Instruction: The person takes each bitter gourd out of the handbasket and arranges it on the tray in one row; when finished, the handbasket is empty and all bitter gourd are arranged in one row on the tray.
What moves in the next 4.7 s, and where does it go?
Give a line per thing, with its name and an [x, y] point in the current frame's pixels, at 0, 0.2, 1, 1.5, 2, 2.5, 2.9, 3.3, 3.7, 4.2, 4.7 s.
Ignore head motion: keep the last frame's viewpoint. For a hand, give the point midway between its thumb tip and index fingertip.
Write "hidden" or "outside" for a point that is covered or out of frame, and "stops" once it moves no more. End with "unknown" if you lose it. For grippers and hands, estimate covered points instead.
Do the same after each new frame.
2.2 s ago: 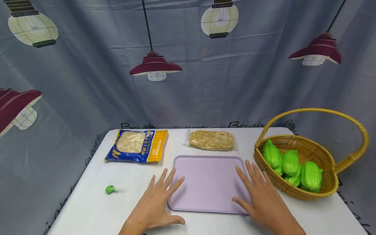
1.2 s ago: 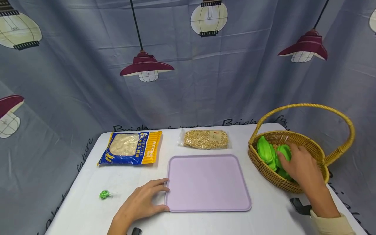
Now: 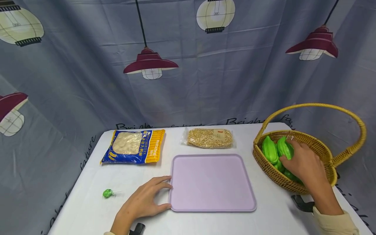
green bitter gourd: [285, 149] [285, 149] [286, 149] [270, 152] [252, 155] [237, 154] [225, 153] [214, 154] [203, 157] [190, 161] [183, 166]
right hand: [291, 150] [291, 149] [291, 148] [276, 153] [256, 155] [241, 154] [228, 153] [217, 154] [205, 156] [192, 161] [185, 166]

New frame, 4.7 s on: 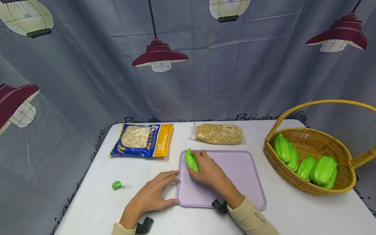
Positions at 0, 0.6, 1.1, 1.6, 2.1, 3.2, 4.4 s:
right hand: [193, 161] [190, 160] [189, 160] [190, 160] [204, 155] [263, 147] [323, 157]

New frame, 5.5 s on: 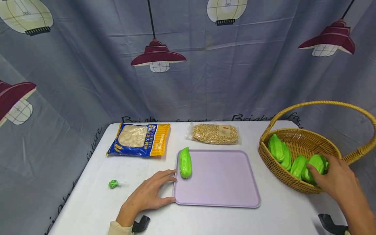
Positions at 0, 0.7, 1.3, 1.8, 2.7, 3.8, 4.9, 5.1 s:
green bitter gourd: [316, 166] [311, 163] [304, 157] [286, 157] [249, 155] [215, 153] [200, 162] [199, 162]
right hand: [323, 159] [317, 159] [311, 152] [290, 152] [251, 151] [216, 148] [201, 156] [199, 157]

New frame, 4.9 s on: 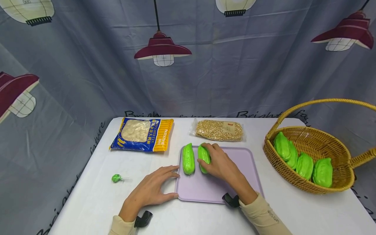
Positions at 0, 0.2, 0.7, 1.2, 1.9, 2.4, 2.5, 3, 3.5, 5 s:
right hand: [204, 153] [203, 154] [201, 154] [201, 154] [204, 151] [220, 144] [224, 142] [237, 139] [259, 140] [284, 140]

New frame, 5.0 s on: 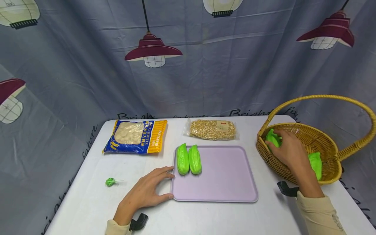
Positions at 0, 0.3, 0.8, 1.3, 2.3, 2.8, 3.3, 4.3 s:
green bitter gourd: [273, 139] [273, 140] [279, 144] [282, 144] [280, 144] [264, 146] [247, 146] [216, 151]
right hand: [275, 137] [277, 139] [284, 141] [289, 140] [288, 141] [272, 144] [253, 144] [221, 148]

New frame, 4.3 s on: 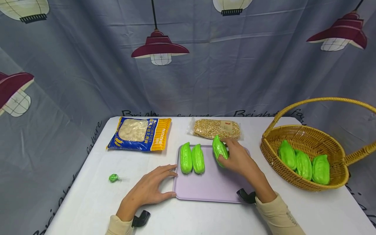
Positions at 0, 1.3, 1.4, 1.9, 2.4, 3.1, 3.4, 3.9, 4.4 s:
green bitter gourd: [220, 151] [211, 157] stops
right hand: [225, 148] [215, 153] [215, 153] [214, 153] [214, 153] [214, 153] [219, 149] [240, 145] [260, 144]

